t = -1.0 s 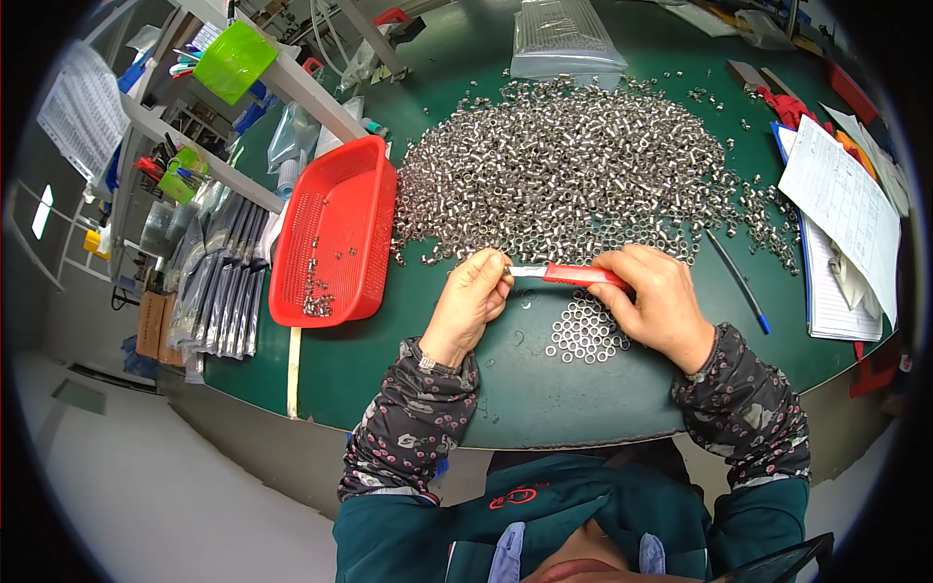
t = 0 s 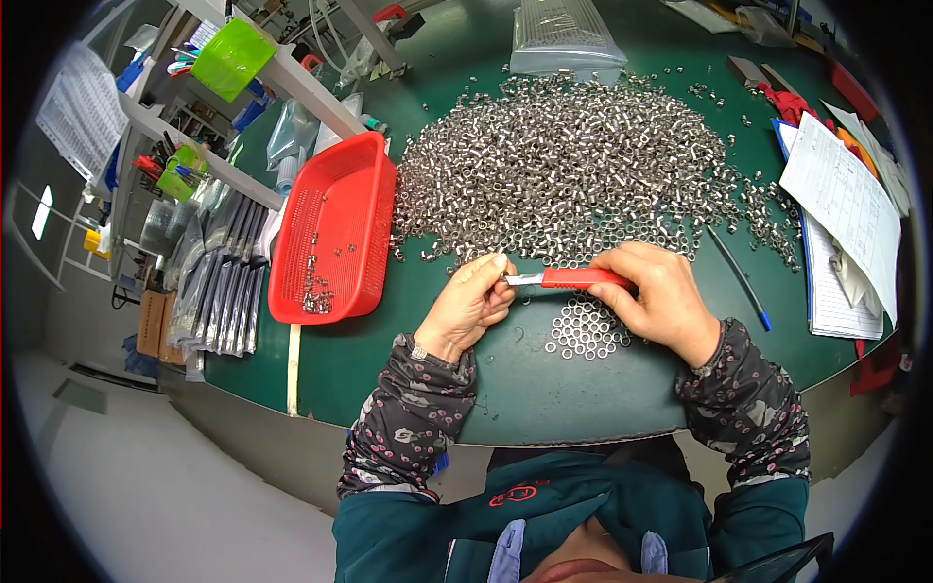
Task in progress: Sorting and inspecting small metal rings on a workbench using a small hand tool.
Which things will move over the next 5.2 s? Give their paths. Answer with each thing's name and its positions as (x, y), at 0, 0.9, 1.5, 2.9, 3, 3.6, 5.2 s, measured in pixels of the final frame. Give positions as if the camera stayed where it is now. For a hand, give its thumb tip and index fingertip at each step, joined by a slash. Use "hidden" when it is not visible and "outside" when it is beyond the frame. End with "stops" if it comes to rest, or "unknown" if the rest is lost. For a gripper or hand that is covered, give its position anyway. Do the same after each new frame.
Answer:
small metal ring: (504, 277) (515, 295) (510, 256) (507, 259) (507, 257) (502, 249) hidden
left hand: (500, 254)/(504, 283) (519, 278)/(504, 308) (498, 256)/(509, 260) (496, 260)/(504, 256) (495, 260)/(504, 256) (489, 251)/(500, 242) (482, 277)/(477, 267)
right hand: (598, 290)/(603, 273) (614, 287)/(613, 264) (611, 274)/(616, 251) (600, 277)/(607, 259) (601, 276)/(608, 258) (607, 288)/(611, 270) unknown

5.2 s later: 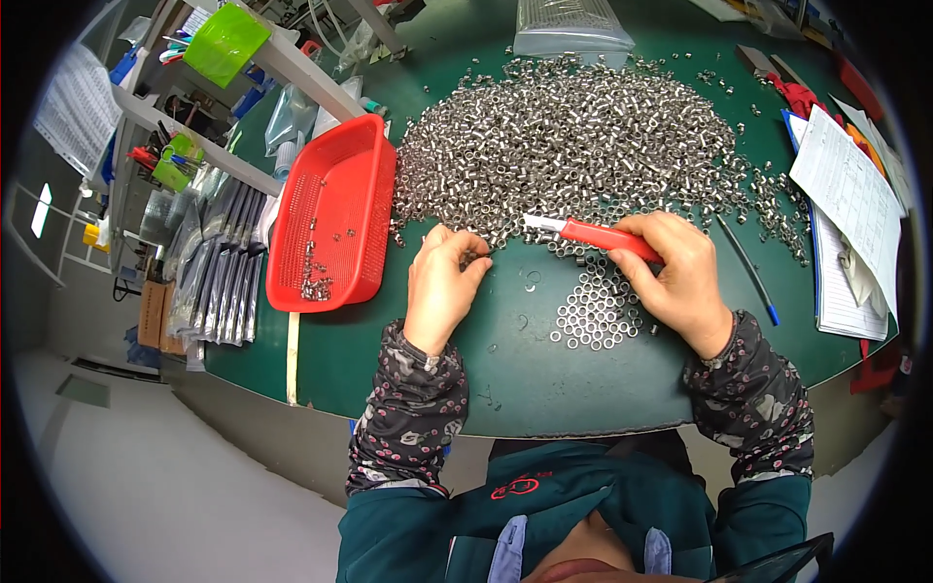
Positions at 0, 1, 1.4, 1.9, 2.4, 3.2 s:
left hand: (485, 263)/(480, 252) (502, 244)/(506, 233) (501, 243)/(511, 238) (494, 234)/(509, 232) (496, 239)/(505, 230) (474, 226)/(496, 240)

